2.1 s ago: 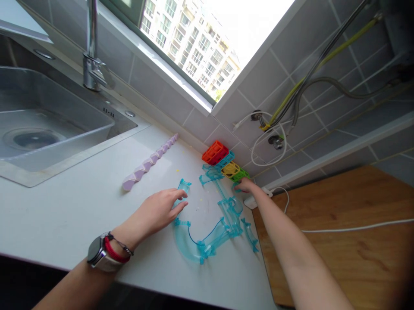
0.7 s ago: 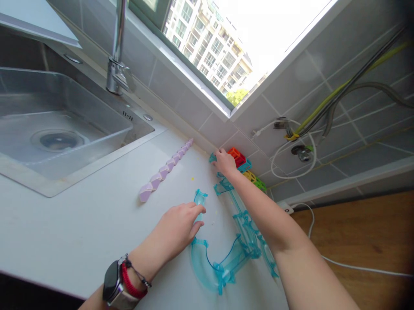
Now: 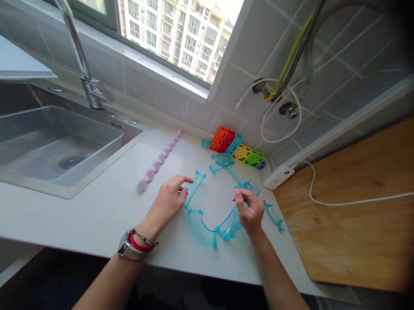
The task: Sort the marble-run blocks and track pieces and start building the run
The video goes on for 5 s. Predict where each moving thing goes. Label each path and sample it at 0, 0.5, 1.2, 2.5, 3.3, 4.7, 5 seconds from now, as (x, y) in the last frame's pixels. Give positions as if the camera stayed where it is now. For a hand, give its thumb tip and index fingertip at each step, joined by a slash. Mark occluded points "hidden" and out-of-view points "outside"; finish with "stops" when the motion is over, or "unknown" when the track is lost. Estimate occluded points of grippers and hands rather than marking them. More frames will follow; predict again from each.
wavy teal track piece: (193, 189) (196, 178) (186, 170) (200, 185) (233, 187) (237, 190) (237, 192)
wavy teal track piece: (228, 220) (228, 220) (228, 220) (237, 189) (232, 185) (235, 191) (235, 196)
large curved teal track piece: (199, 232) (203, 218) (200, 215) (225, 219) stops
left hand: (186, 190)/(194, 185) (191, 183)/(192, 176) (183, 179)/(184, 172) (200, 187)/(200, 183) (235, 185)/(228, 184) (241, 193)/(234, 186) (240, 188)/(239, 185)
right hand: (236, 194)/(232, 194) (212, 234)/(210, 215) (202, 235)/(195, 218) (248, 194)/(241, 194) (238, 196)/(238, 196) (236, 205)/(236, 187) (239, 204)/(235, 195)

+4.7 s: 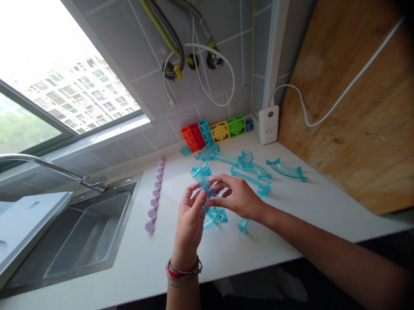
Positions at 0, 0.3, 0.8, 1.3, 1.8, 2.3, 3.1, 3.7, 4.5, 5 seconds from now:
wavy teal track piece: (203, 188) (204, 190) (207, 189) (205, 191) (204, 206) (196, 208) (201, 210) (198, 193) (207, 194) (208, 192)
wavy teal track piece: (209, 187) (210, 192) (214, 193) (213, 193) (215, 204) (219, 202) (207, 207) (202, 191) (209, 191) (210, 188)
left hand: (204, 191)/(201, 185) (201, 187)/(206, 180) (203, 188)/(209, 178) (202, 186)/(207, 184) (202, 192)/(210, 181) (192, 189)/(205, 182) (193, 188)/(209, 185) (193, 187)/(194, 181) (210, 189)/(206, 184) (203, 190)/(204, 183)
right hand: (207, 205)/(207, 183) (207, 203)/(208, 193) (209, 197)/(208, 189) (215, 182)/(211, 182) (212, 214)/(211, 212) (219, 197)/(209, 186) (213, 214)/(201, 201) (210, 206)/(203, 190) (212, 194)/(210, 186) (215, 194)/(211, 179)

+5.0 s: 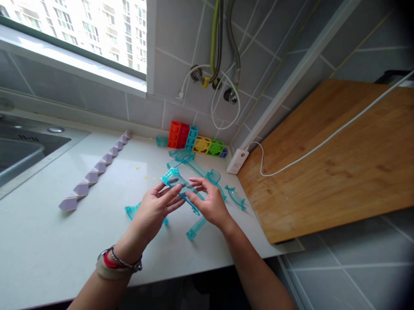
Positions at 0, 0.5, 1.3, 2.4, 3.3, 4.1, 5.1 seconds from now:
wavy teal track piece: (182, 189) (184, 193) (189, 175) (215, 159) hidden hidden (217, 157)
wavy teal track piece: (185, 187) (187, 192) (190, 173) (215, 158) hidden hidden (217, 157)
left hand: (181, 186)/(180, 180) (183, 190)/(181, 185) (168, 182)/(160, 174) (157, 180)/(158, 181) (157, 181)/(161, 183) (157, 184)/(160, 186) (190, 209)/(187, 194)
right hand: (188, 194)/(189, 180) (186, 204)/(188, 185) (203, 182)/(199, 172) (217, 159)/(217, 156) (188, 159)/(185, 152) (177, 156)/(176, 159) (198, 187)/(189, 186)

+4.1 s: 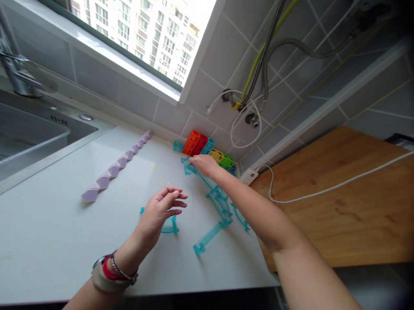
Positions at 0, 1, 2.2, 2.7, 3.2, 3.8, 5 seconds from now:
straight teal track piece: hidden (195, 207) (215, 197) (211, 195) (210, 194) (214, 196) (218, 193)
small curved teal track piece: (190, 169) (190, 169) (187, 172) (179, 170) (176, 174) stops
left hand: (182, 191)/(181, 193) (205, 221)/(203, 206) (191, 172)/(183, 167) (179, 172)/(176, 167) (171, 195)/(163, 180) (140, 233)/(130, 210) (189, 262)/(187, 244)
right hand: (194, 164)/(192, 167) (220, 201)/(209, 198) (241, 187)/(224, 184) (236, 184)/(218, 183) (235, 183)/(218, 183) (239, 186)/(221, 186) (236, 188)/(224, 187)

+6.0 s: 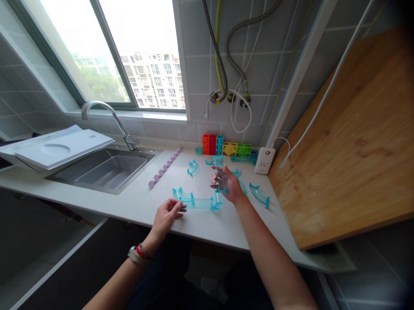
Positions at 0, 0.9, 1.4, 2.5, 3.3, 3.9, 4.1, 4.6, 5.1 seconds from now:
straight teal track piece: (199, 203) (191, 202) (191, 202) (189, 201) (213, 174) (203, 183) (202, 178) (196, 175) (196, 175)
straight teal track piece: (219, 183) (215, 201) stops
left hand: (184, 201)/(181, 205) (178, 196)/(181, 201) (182, 200)/(185, 206) (174, 203)/(175, 198) (205, 183)/(210, 163) (199, 190)/(197, 176) (199, 185)/(193, 173) (191, 175)/(188, 171) (184, 170)/(186, 167)
right hand: (225, 165)/(214, 168) (190, 207)/(192, 196) (190, 208)/(192, 199) (200, 183)/(193, 190) (206, 181)/(208, 172) (200, 191)/(204, 176) (201, 188)/(204, 176) (201, 189)/(204, 177) (208, 180)/(209, 171)

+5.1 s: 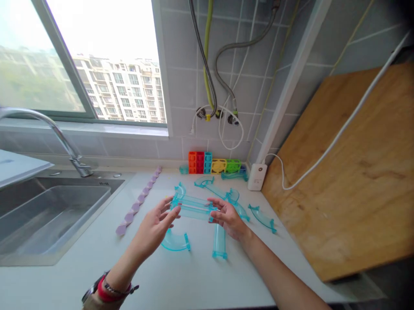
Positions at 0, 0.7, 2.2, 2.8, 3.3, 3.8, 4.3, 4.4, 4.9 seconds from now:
straight teal track piece: (194, 209) (187, 214) (191, 213) (252, 240) (273, 211) (254, 197) (248, 184) (244, 183) (230, 178)
left hand: (180, 207)/(178, 199) (172, 215)/(174, 207) (172, 217)/(173, 203) (186, 231)/(187, 218) (217, 272)/(225, 260) (219, 275)/(225, 266) (218, 269)/(221, 266) stops
right hand: (211, 214)/(208, 200) (204, 223)/(203, 204) (209, 221)/(209, 205) (269, 265)/(277, 249) (280, 234)/(295, 225) (260, 207)/(268, 204) (258, 194)/(265, 189) (253, 189)/(259, 181) (238, 176)/(238, 170)

